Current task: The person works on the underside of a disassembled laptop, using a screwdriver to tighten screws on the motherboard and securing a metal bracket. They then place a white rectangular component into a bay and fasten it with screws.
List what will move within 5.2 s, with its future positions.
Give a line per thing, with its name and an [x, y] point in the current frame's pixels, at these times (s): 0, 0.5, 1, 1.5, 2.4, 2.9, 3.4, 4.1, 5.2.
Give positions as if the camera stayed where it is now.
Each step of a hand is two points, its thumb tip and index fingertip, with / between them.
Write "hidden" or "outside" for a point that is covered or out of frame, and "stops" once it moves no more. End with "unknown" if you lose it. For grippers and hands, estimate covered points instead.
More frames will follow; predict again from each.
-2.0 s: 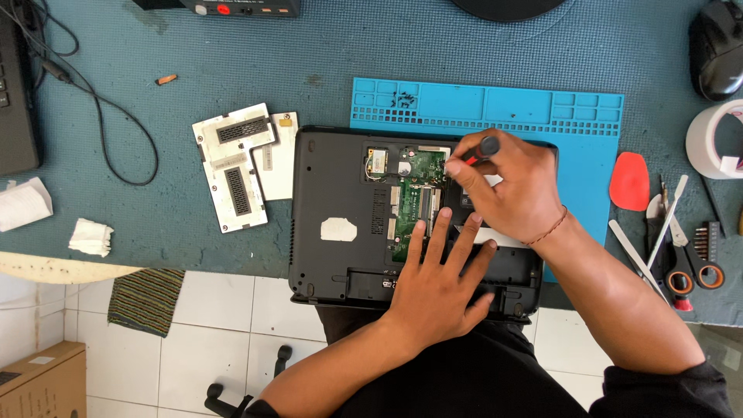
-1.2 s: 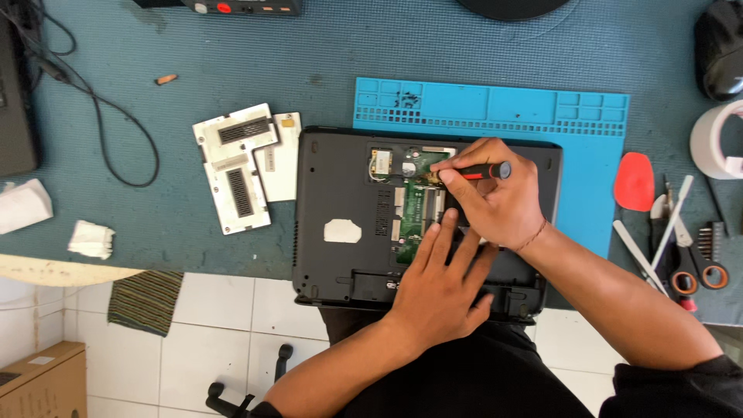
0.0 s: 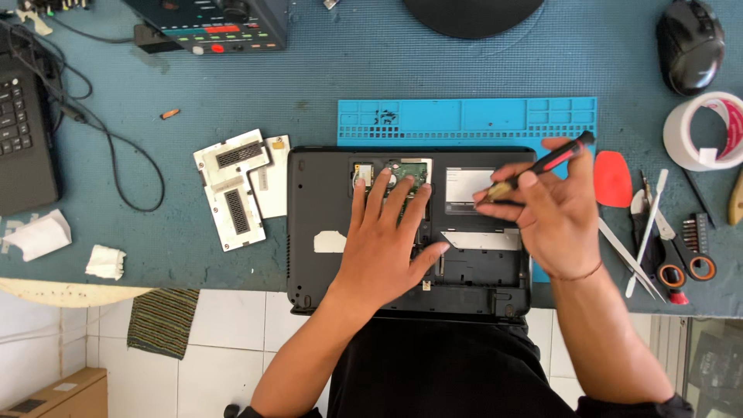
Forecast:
black and red screwdriver: [533, 171] [605, 199] [596, 206] [601, 155] [515, 214] [526, 235] [517, 243] [487, 164] hidden
left hand: [445, 243]/[426, 187] [334, 272]/[322, 230] [344, 279]/[334, 242] [364, 262]/[354, 236] [466, 250]/[465, 228] [453, 253]/[449, 247] [444, 250]/[441, 250] [486, 250]/[463, 200] [473, 237]/[458, 203]
right hand: [529, 175]/[544, 153] [607, 198]/[624, 174] [596, 207]/[613, 179] [579, 160]/[615, 148] [521, 213]/[520, 196] [519, 242]/[540, 218] [502, 249]/[530, 229] [466, 175]/[472, 149] [441, 182]/[437, 168]

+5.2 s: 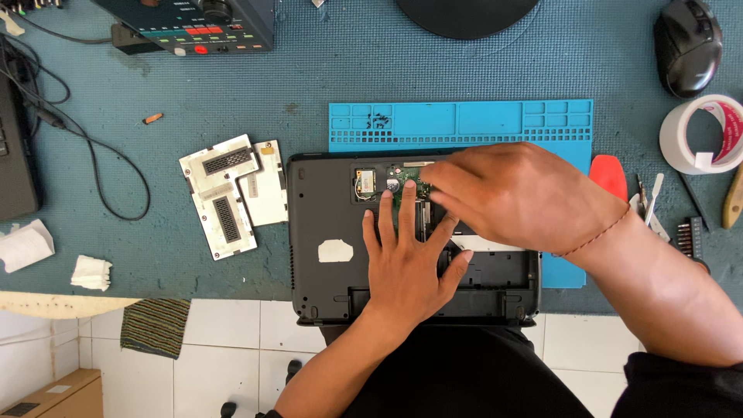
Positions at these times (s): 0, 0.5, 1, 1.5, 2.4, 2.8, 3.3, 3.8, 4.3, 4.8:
left hand: [468, 248]/[453, 212] [469, 252]/[453, 213] [469, 254]/[454, 216] [468, 254]/[453, 217] [465, 253]/[452, 218] [465, 253]/[452, 219] [466, 252]/[455, 216] [465, 254]/[453, 222] [464, 252]/[453, 220] [465, 256]/[449, 233]
right hand: [436, 195]/[431, 180] [437, 196]/[433, 192] [422, 198]/[478, 189] [457, 196]/[456, 189] [417, 197]/[456, 181] [450, 206]/[449, 192] [432, 185]/[494, 196] [444, 198]/[451, 184] [431, 183]/[481, 196] [439, 192]/[458, 185]

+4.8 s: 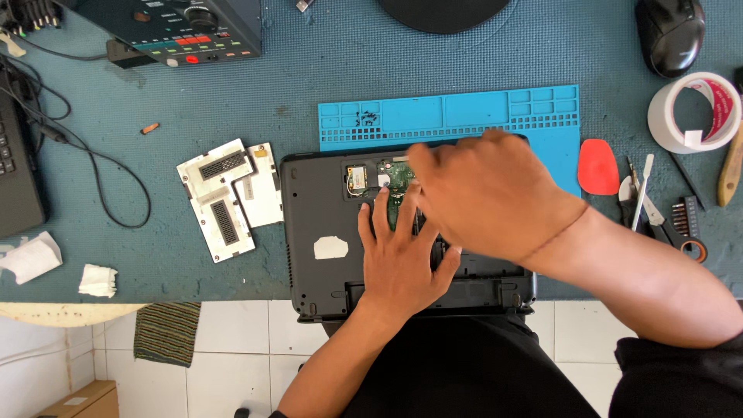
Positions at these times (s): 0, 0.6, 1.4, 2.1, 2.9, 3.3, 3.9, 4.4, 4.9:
black and red screwdriver: hidden hidden hidden hidden hidden hidden [569, 229] [536, 224] [531, 221]
left hand: [457, 245]/[440, 224] [456, 245]/[443, 215] [454, 244]/[441, 218] [454, 244]/[442, 215] [453, 244]/[442, 213] [440, 243]/[444, 219] [341, 253]/[330, 220] [346, 254]/[330, 223] [343, 256]/[329, 226]
right hand: [426, 184]/[444, 175] [422, 184]/[442, 172] [464, 188]/[445, 174] [435, 188]/[440, 174] [436, 194]/[434, 176] [446, 180]/[449, 177] [569, 237]/[594, 242] [530, 232]/[549, 232] [524, 233]/[544, 237]

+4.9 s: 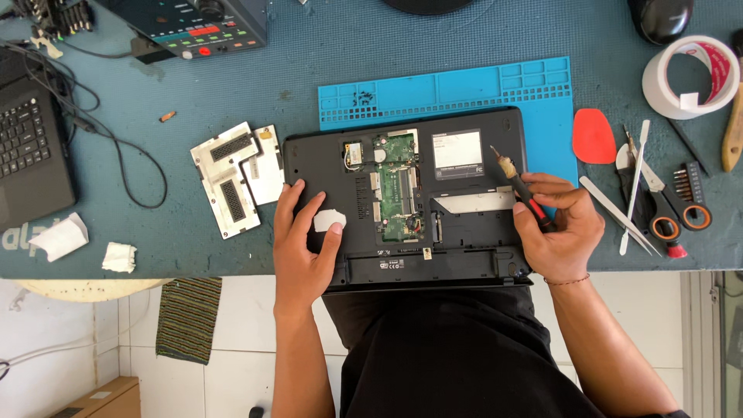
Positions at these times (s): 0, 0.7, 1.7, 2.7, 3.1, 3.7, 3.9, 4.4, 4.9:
black and red screwdriver: [521, 188] [427, 279] [450, 298] [458, 298] [454, 294] [460, 259] [442, 255] [433, 254] [428, 261]
left hand: [338, 223]/[324, 196] [407, 281]/[402, 260] [403, 292]/[408, 289] [399, 300]/[401, 294] [397, 303]/[396, 295] [430, 296]/[416, 276] [439, 295]/[425, 266] stops
right hand: [515, 200]/[535, 203] [425, 282]/[424, 279] [431, 308]/[434, 287] [465, 308]/[472, 297] [464, 305]/[466, 282] [447, 268]/[450, 252] [435, 266]/[439, 242] [430, 265]/[426, 245] [426, 271]/[420, 248]

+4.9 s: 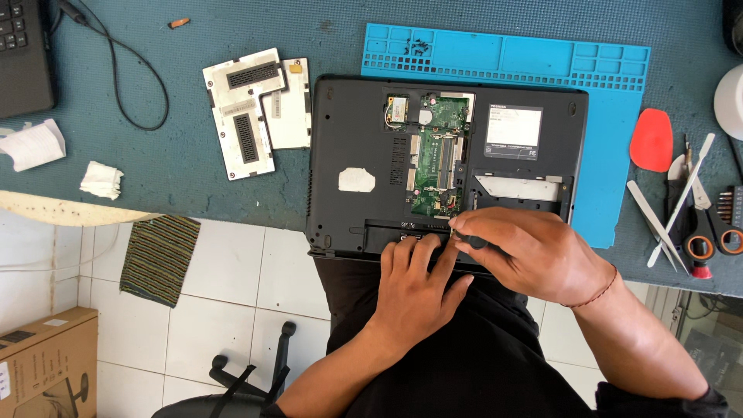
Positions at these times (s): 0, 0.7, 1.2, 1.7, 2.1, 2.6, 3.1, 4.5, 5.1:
right hand: [464, 250]/[467, 225] [462, 242]/[443, 224] [466, 239]/[449, 230] [467, 249]/[466, 235] [481, 243]/[476, 234] [466, 248]/[489, 232] [454, 241]/[501, 231] [458, 238]/[478, 237] [482, 247]/[473, 234]

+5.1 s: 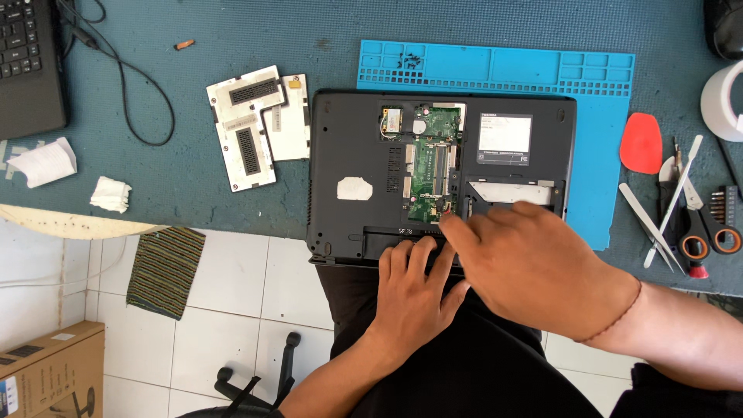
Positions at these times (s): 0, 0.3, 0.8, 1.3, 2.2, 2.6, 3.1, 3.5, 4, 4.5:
black and red screwdriver: hidden hidden hidden [492, 239] [501, 244] [496, 274] [484, 268] [485, 265] [483, 281] [476, 274]
left hand: [467, 278]/[448, 246] [463, 279]/[444, 254] [467, 278]/[447, 251] [469, 276]/[453, 241] [447, 267]/[434, 253] [450, 280]/[449, 278] [417, 280]/[420, 277] [411, 269]/[416, 266] [418, 277]/[423, 276] [403, 279]/[408, 268]
right hand: [478, 251]/[469, 238] [485, 251]/[473, 248] [454, 243]/[483, 249] [467, 242]/[493, 230] [507, 223]/[513, 241] [497, 271]/[507, 272] [500, 252]/[494, 254] [499, 257]/[501, 254] [503, 290]/[506, 281] [488, 279]/[488, 266]

